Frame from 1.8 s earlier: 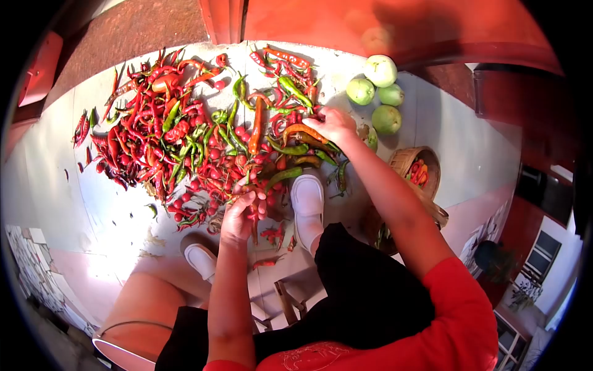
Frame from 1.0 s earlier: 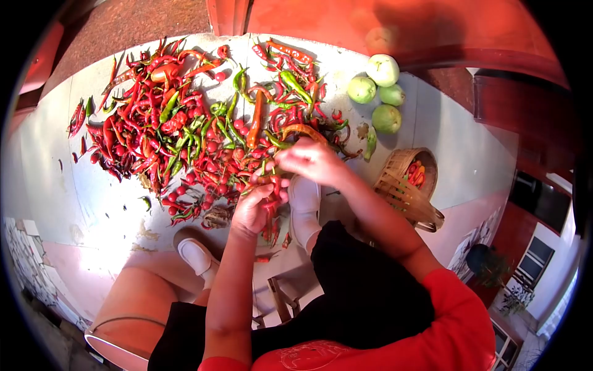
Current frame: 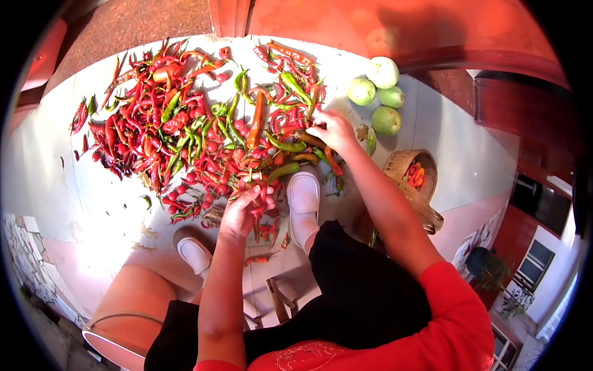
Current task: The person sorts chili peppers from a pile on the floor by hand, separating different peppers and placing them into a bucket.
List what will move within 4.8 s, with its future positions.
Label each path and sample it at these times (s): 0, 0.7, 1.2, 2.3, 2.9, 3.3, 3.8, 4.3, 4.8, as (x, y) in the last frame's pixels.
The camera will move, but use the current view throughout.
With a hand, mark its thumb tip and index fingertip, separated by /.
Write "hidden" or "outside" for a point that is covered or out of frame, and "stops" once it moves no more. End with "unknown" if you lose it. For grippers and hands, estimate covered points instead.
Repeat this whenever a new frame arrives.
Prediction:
long curved orange chili: (332, 161) (332, 161) (331, 156) outside hidden hidden hidden hidden hidden
handful of small red chilies: (257, 197) (256, 200) (257, 201) outside hidden hidden hidden hidden hidden
straight yellow-orange chili: (314, 96) (314, 96) (314, 96) hidden hidden hidden (320, 114) (328, 110) (264, 149)
left hand: (256, 188)/(258, 177) (253, 189)/(254, 178) (254, 189)/(257, 179) outside unknown
right hand: (310, 130)/(316, 118) (317, 117)/(325, 112) (337, 161)/(341, 157) outside (103, 361)/(76, 310) (328, 95)/(328, 94) (320, 97)/(323, 99) (333, 104)/(332, 103) (284, 143)/(272, 122)

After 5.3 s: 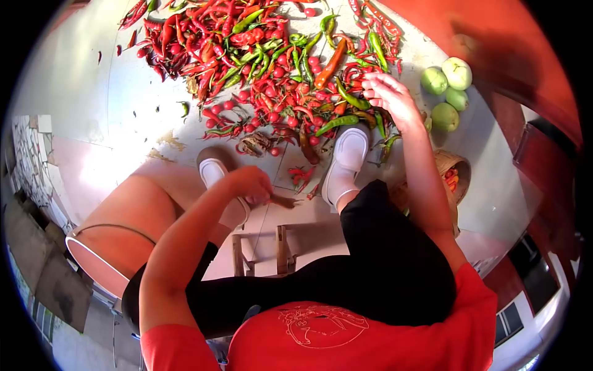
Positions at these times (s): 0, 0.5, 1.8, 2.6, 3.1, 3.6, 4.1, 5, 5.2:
straight yellow-orange chili: (281, 200) (292, 198) (298, 196) stops
handful of slim red chilies: hidden hidden hidden (430, 94) (363, 113) (331, 150) (331, 149) (327, 151) (326, 151)
left hand: (267, 196)/(268, 194) (283, 199)/(280, 193) (320, 90)/(342, 101) (324, 112)/(336, 121) (335, 89)/(363, 100) (334, 127)/(349, 137) (338, 129)/(351, 134) (333, 131)/(345, 136) (333, 130)/(344, 135)
right hand: (372, 82)/(367, 76) (411, 93)/(412, 89) (371, 104)/(372, 101) (422, 92)/(426, 86) (371, 118)/(367, 102) (370, 72)/(377, 73) (374, 78)/(375, 63) (363, 86)/(356, 67) (364, 84)/(360, 65)

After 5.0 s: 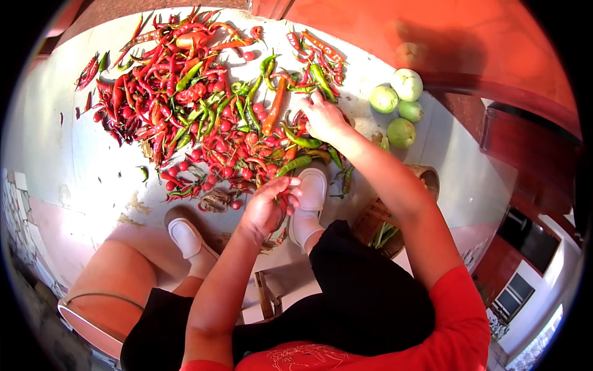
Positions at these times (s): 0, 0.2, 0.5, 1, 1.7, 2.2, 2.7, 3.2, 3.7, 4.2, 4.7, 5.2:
handful of slim red chilies: (282, 201) (282, 202) (277, 200) (278, 178) (282, 194) (282, 198) (264, 184) (270, 193) (271, 194) (264, 198) (72, 311) hidden
long dark brown-green chili: (332, 139) (332, 139) (332, 139) (332, 139) (332, 139) (332, 139) (332, 139) (332, 139) (332, 139) (344, 133) (357, 127) (367, 113)
left hand: (284, 181)/(298, 182) (284, 180)/(296, 181) (280, 178)/(293, 179) (270, 155)/(293, 158) (267, 172)/(292, 180) (269, 179)/(292, 185) (247, 166)/(267, 167) (254, 172)/(273, 176) (255, 174)/(276, 179) (250, 173)/(272, 183) (54, 306)/(65, 310) (91, 333)/(95, 328)
right hand: (311, 123)/(301, 105) (312, 121)/(305, 102) (310, 118)/(306, 103) (332, 123)/(330, 117) (325, 111)/(324, 107) (315, 102)/(314, 93) (284, 167)/(285, 160) (328, 117)/(327, 112) (348, 104)/(346, 95) (340, 138)/(338, 127) (358, 128)/(351, 120) (361, 120)/(356, 115)

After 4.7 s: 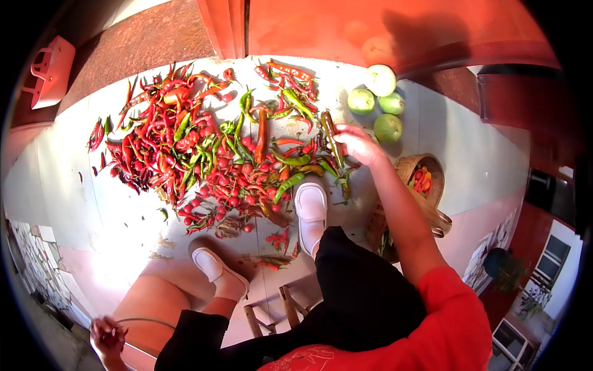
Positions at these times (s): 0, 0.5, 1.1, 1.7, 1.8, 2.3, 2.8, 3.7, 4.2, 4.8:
long dark brown-green chili: (331, 137) (340, 121) (338, 135) stops
handful of red and orange chilies: hidden hidden hidden (313, 148) (310, 150) (319, 135) (287, 132) (319, 142) (315, 146) (315, 158)
left hand: (93, 326)/(103, 330) (129, 355)/(133, 351) (234, 322)/(233, 309) (305, 254)/(305, 245) (312, 251)/(311, 240) (293, 236)/(290, 222) (296, 234)/(292, 222) (294, 231)/(291, 221) stops
right hand: (335, 137)/(328, 132) (340, 128)/(335, 125) (338, 156)/(342, 147) (312, 148)/(309, 144) (309, 151)/(304, 146) (311, 143)/(310, 133) (285, 137)/(285, 127) (322, 145)/(320, 138) (317, 149)/(316, 141) (313, 162)/(312, 156)

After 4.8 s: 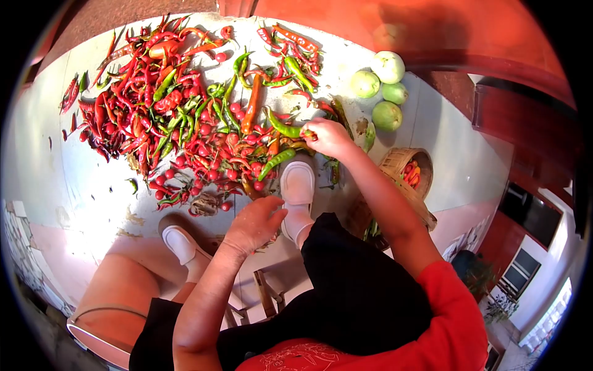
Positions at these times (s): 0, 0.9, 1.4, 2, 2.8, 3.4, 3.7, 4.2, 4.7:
handful of red and orange chilies: (309, 135) (326, 128) (264, 193) (244, 200) (77, 326) hidden hidden hidden hidden
short curved olive-yellow chili: (304, 146) (304, 146) (304, 146) (304, 146) (304, 146) (304, 146) (303, 145) (302, 144) (322, 129)
left hand: (284, 212)/(279, 204) (278, 206)/(275, 202) (224, 162)/(257, 158) (225, 174)/(251, 178) (61, 315)/(90, 331) (74, 358)/(76, 351) (145, 205)/(169, 194) (241, 178)/(260, 192) (231, 181)/(247, 193)
right hand: (307, 139)/(307, 133) (323, 136)/(329, 134) (262, 202)/(259, 185) (312, 137)/(311, 134) (317, 142)/(315, 137) (325, 135)/(324, 128) (300, 151)/(296, 145) (306, 150)/(302, 137) (323, 132)/(323, 121)

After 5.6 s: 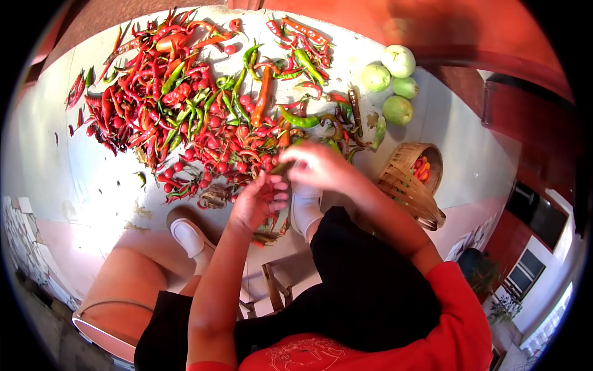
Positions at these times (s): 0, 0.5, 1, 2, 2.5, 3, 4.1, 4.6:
thin orange chili with green stem: hidden hidden (319, 123) (279, 149) (294, 141) (291, 148) stops
left hand: (257, 171)/(277, 178) (266, 187)/(279, 199) (274, 188)/(276, 186) (280, 174)/(270, 168) (256, 171)/(264, 168) (258, 171)/(269, 176) (250, 169)/(273, 175) (254, 173)/(256, 163)
right hand: (293, 169)/(289, 162) (299, 144)/(300, 139) (331, 125)/(324, 119) (286, 158)/(275, 153) (296, 147)/(289, 141) (291, 154)/(287, 149) (286, 154)/(283, 151) (286, 156)/(276, 148)

